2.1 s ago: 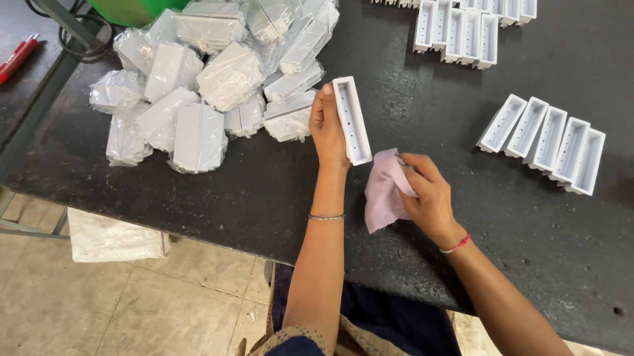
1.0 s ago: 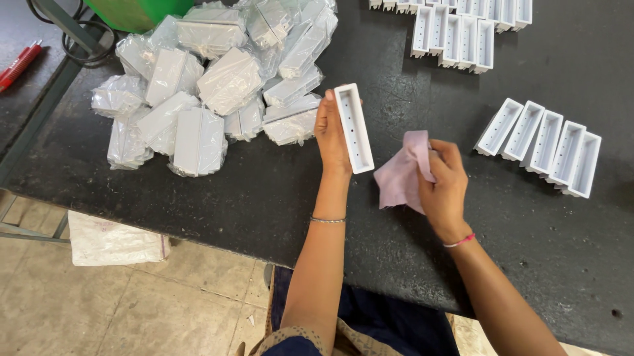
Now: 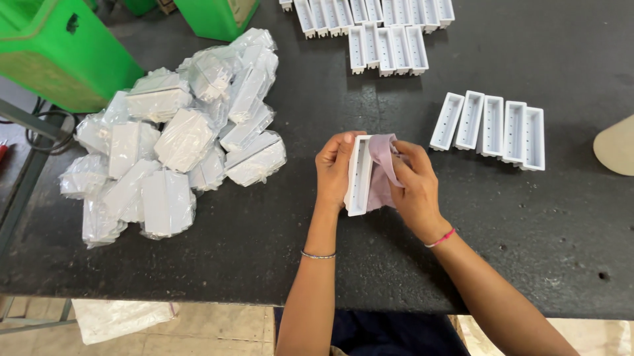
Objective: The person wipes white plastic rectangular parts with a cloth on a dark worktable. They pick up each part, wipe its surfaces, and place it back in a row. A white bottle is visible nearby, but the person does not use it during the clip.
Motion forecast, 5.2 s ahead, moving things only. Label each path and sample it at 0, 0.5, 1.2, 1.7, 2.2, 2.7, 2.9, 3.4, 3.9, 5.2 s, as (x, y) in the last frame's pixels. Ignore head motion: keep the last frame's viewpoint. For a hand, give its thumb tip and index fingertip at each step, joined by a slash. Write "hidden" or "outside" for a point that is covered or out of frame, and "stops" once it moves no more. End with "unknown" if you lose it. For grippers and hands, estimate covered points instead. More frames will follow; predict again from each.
pink cloth: (381, 173) (383, 175) (351, 217) (362, 218) (359, 218) (359, 210) (358, 207) (357, 203) (365, 195) (359, 220)
white rectangular plastic part: (359, 175) (361, 180) (333, 158) (305, 161) (307, 164) (333, 168) (335, 169) (341, 167) (347, 169) (329, 164)
left hand: (349, 136)/(364, 137) (363, 141)/(373, 141) (313, 131)/(325, 133) (277, 138)/(295, 128) (278, 136)/(299, 125) (309, 132)/(329, 129) (317, 134)/(335, 133) (320, 132)/(338, 135) (325, 134)/(343, 139) (307, 131)/(326, 135)
right hand: (392, 170)/(384, 155) (393, 170)/(383, 153) (365, 208)/(346, 197) (379, 204)/(358, 194) (375, 204)/(354, 193) (373, 198)/(359, 185) (372, 197)/(359, 184) (370, 195)/(358, 180) (372, 187)/(365, 175) (369, 208)/(358, 197)

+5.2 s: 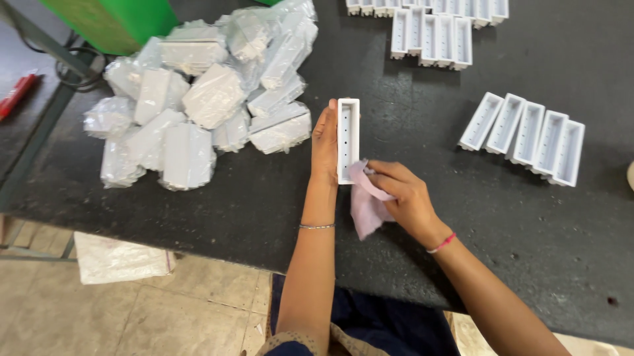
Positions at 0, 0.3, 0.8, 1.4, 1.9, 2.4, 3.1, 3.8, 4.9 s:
pink cloth: (368, 200) (375, 218) (383, 199) (389, 193) (394, 201) (399, 203) (398, 201) (406, 196) (398, 217)
white rectangular plastic part: (348, 140) (332, 140) (345, 143) (367, 147) (377, 154) (379, 152) (381, 156) (389, 161) (341, 140)
left hand: (332, 102)/(350, 111) (313, 105)/(335, 100) (327, 106)/(348, 105) (353, 110)/(367, 110) (368, 114)/(381, 116) (372, 114)/(383, 117) (374, 116)/(387, 119) (386, 120)/(397, 124) (320, 106)/(341, 100)
right hand: (380, 190)/(371, 177) (377, 203)/(364, 192) (392, 181)/(384, 169) (398, 161)/(386, 152) (392, 160)/(388, 160) (394, 159)/(390, 159) (395, 158)/(390, 159) (404, 153)/(397, 155) (382, 180)/(378, 176)

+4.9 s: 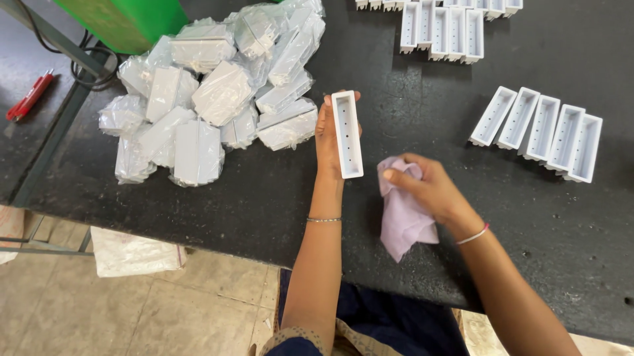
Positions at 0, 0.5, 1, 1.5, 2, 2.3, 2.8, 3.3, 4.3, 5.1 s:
pink cloth: (404, 212) (390, 202) (380, 200) (398, 183) (406, 176) (411, 170) (398, 177) (377, 196) (377, 192) (367, 192)
white rectangular plastic part: (347, 134) (350, 130) (354, 128) (362, 131) (368, 142) (385, 151) (384, 149) (359, 136) (359, 140) (347, 135)
left hand: (325, 101)/(347, 95) (322, 102)/(338, 98) (328, 101)/(338, 97) (334, 104)/(349, 102) (372, 119)/(383, 112) (383, 122)/(406, 111) (382, 118)/(406, 108) (353, 107)/(372, 88) (337, 122)/(347, 108) (317, 117)/(323, 109)
right hand: (388, 174)/(384, 171) (384, 176)/(386, 160) (377, 174)/(377, 159) (402, 153)/(405, 147) (413, 143)/(416, 136) (414, 144)/(420, 128) (401, 166)/(396, 144) (385, 205)/(370, 192) (385, 183)/(379, 168) (374, 184)/(369, 164)

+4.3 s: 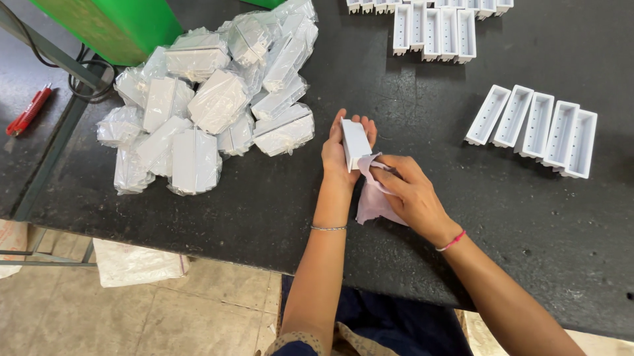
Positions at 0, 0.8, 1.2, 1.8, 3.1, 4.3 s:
pink cloth: (374, 195) (365, 195) (363, 196) (365, 201) (395, 182) (371, 188)
white rectangular plastic part: (356, 143) (343, 138) (341, 138) (332, 138) (372, 119) (368, 125)
left hand: (333, 126)/(343, 112) (313, 122)/(319, 113) (308, 120)/(316, 111) (297, 121)/(303, 110) (336, 109)/(343, 80) (345, 108)/(367, 96)
right hand: (382, 186)/(375, 171) (371, 186)/(365, 168) (372, 181)/(366, 163) (370, 178)/(363, 170) (404, 142)/(387, 148) (377, 174)/(373, 156)

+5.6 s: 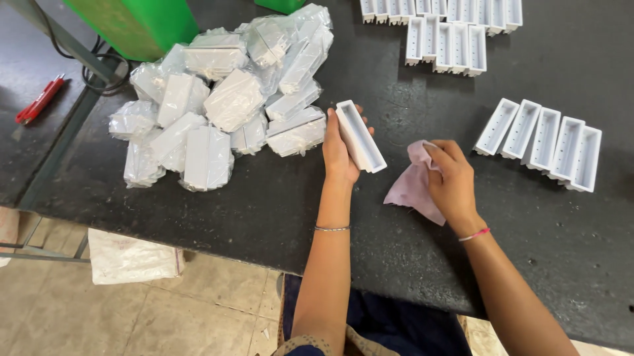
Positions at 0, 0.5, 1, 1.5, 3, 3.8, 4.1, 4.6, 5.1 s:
pink cloth: (414, 185) (426, 189) (451, 190) (459, 176) (493, 188) (416, 145) (407, 152) (410, 145) (404, 163)
white rectangular plastic part: (361, 136) (379, 153) (388, 161) (393, 94) (386, 41) stops
white rectangular plastic part: (496, 126) (496, 126) (496, 126) (496, 126) (448, 134) (412, 142) stops
left hand: (329, 111)/(353, 105) (363, 121)/(377, 118) (400, 143)/(392, 121) (417, 120)/(402, 91) (449, 159)/(449, 125) (398, 166)/(390, 134) (395, 163)/(385, 138) (394, 161)/(385, 139) (393, 163)/(384, 144)
right hand: (430, 165)/(421, 144) (440, 163)/(437, 144) (463, 163)/(463, 146) (474, 157)/(475, 133) (513, 155)/(510, 143) (424, 127)/(420, 107) (411, 132)/(403, 116) (420, 132)/(409, 115) (413, 148)/(403, 130)

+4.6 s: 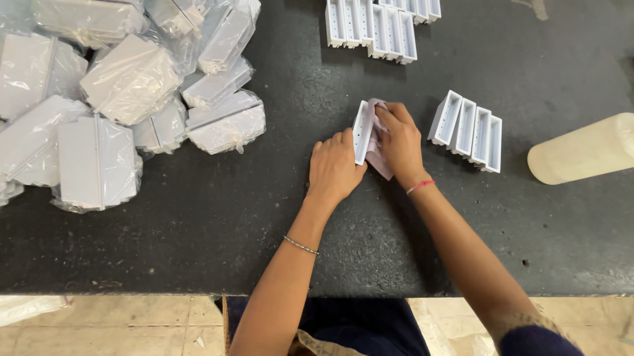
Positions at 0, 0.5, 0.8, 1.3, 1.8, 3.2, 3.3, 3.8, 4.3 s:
pink cloth: (376, 143) (372, 163) (375, 154) (336, 167) (344, 160) (338, 206) (333, 218) (320, 193) (328, 195)
white rectangular plastic part: (363, 132) (362, 133) (354, 138) (305, 131) (300, 129) (299, 135) (291, 138) (292, 135) (308, 139)
left hand: (360, 160)/(351, 137) (358, 161)/(349, 141) (352, 166)/(345, 148) (307, 145)/(303, 129) (304, 138)/(301, 126) (300, 132)/(311, 114) (299, 127)/(298, 99) (300, 119)/(298, 97) (305, 123)/(307, 102)
right hand: (386, 130)/(375, 112) (380, 146)/(371, 128) (380, 134)/(372, 117) (334, 157)/(338, 123) (338, 160)/(344, 123) (339, 195)/(335, 166) (330, 205)/(325, 173) (310, 196)/(313, 148) (335, 153)/(325, 147)

